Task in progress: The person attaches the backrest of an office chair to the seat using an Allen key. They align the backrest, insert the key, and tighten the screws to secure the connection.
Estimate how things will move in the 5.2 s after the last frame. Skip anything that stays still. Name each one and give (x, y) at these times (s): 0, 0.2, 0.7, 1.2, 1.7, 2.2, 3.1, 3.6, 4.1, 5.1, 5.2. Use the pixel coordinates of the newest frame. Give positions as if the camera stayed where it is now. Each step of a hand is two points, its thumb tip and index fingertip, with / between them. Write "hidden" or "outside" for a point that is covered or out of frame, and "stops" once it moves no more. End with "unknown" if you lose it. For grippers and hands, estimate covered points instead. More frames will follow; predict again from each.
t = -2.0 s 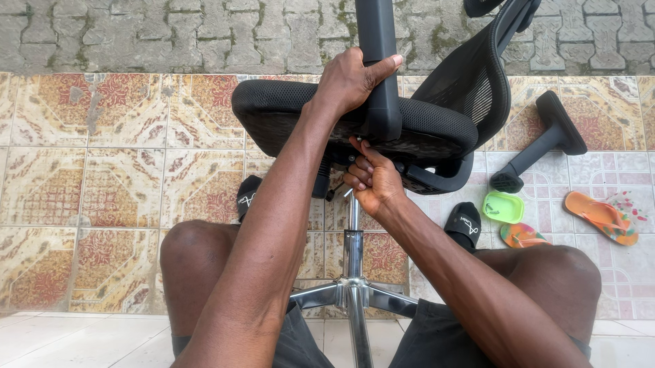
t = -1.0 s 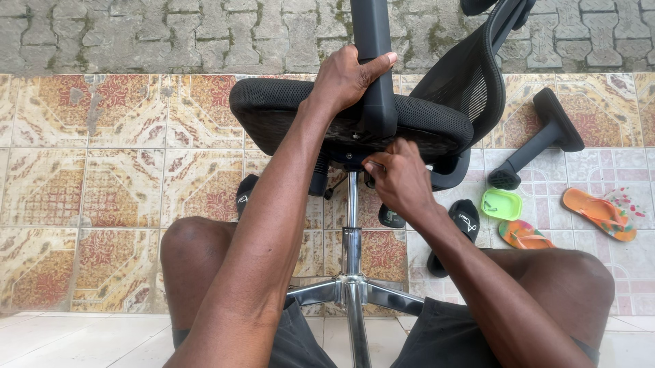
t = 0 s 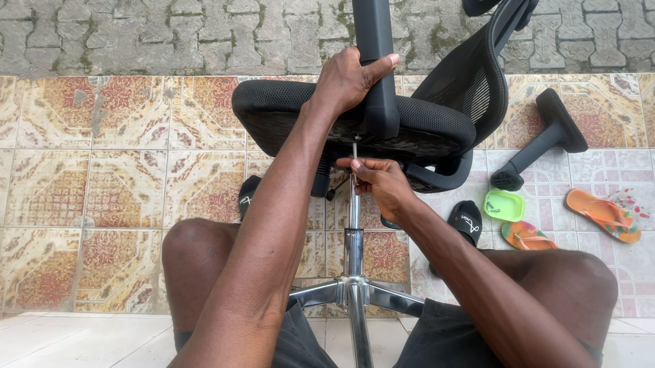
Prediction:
silver L-shaped Allen key: (355, 162) (358, 157) (356, 158) (354, 163) (354, 161) (358, 163) (352, 163) (357, 163) (348, 162) (382, 148) (383, 148)
right hand: (350, 163)/(339, 167) (355, 159)/(341, 162) (356, 155)/(343, 153) (359, 156)/(344, 156) (357, 155)/(350, 156) (357, 146)/(342, 152) (350, 144)/(346, 153) (362, 152)/(351, 148) (352, 149)/(346, 152) (356, 140)/(365, 149) (355, 140)/(368, 149)

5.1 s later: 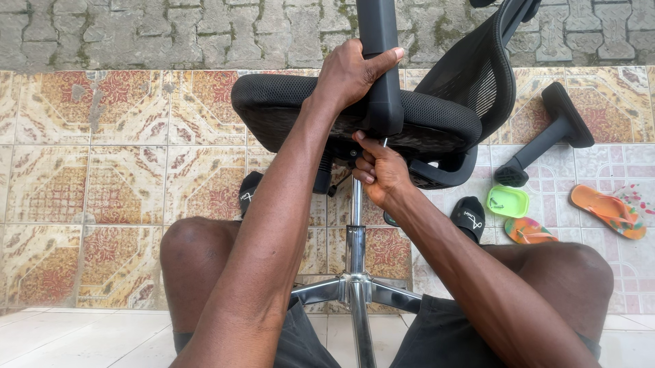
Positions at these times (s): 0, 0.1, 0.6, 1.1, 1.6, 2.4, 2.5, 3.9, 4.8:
silver L-shaped Allen key: (385, 143) (386, 143) (379, 145) (385, 142) (384, 141) (351, 151) (356, 153) hidden hidden
left hand: (398, 56)/(373, 69) (398, 57)/(373, 69) (399, 57)/(372, 71) (398, 57)/(373, 67) (398, 56)/(371, 67) (400, 59)/(374, 70) (399, 58)/(376, 68) (519, 216)/(516, 205) (543, 203)/(540, 194)
right hand: (359, 135)/(367, 144) (357, 134)/(370, 144) (364, 138)/(354, 136) (363, 135)/(357, 139) (362, 136)/(356, 140) (359, 152)/(357, 163) (362, 153)/(361, 166) (507, 233)/(511, 233) (532, 205)/(537, 205)

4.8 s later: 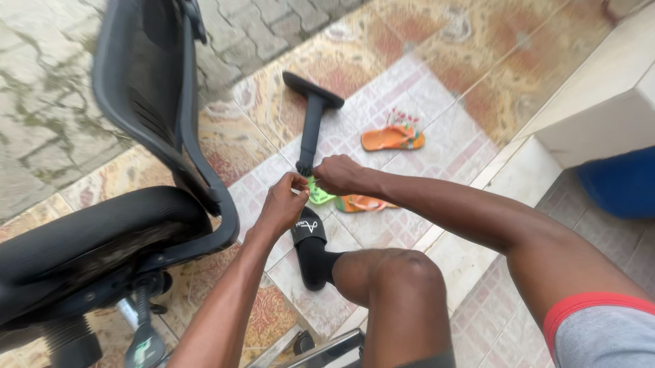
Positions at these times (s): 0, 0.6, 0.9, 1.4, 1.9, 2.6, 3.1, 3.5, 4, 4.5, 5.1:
silver L-shaped Allen key: hidden (51, 320) (58, 358) (85, 322) (93, 326) (86, 316) (86, 317) (80, 319) (84, 319) (79, 325) (85, 318)
small metal screw: (306, 187) (231, 243) (185, 277) (94, 345) (76, 315) hidden hidden hidden (75, 310) stops
left hand: (308, 192)/(305, 183) outside outside (76, 337)/(92, 320) (77, 320)/(86, 315) (80, 314)/(88, 308) (86, 312)/(90, 304) (75, 322)/(83, 312) (80, 312)/(85, 306) (78, 314)/(89, 307) (79, 307)/(94, 306)
right hand: (322, 185)/(327, 181) (64, 326)/(71, 319) (63, 364)/(71, 359) (78, 321)/(83, 321) (102, 319)/(99, 314) (93, 316)/(100, 305) (92, 313)/(97, 310) (91, 315)/(93, 313) (91, 311)/(92, 309) (106, 315)/(87, 316) (109, 307)/(91, 309)

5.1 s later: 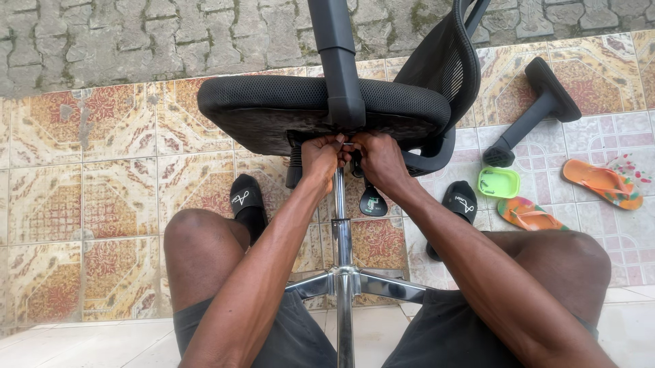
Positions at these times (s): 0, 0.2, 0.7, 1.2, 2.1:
left hand: (343, 135)/(348, 141) (342, 136)/(347, 142) (335, 137)/(318, 130) (356, 127)/(341, 99) (348, 139)/(324, 54)
right hand: (366, 147)/(354, 141) (373, 151)/(366, 152) (362, 145)/(358, 142) (360, 147)/(359, 144) (362, 138)/(367, 152)

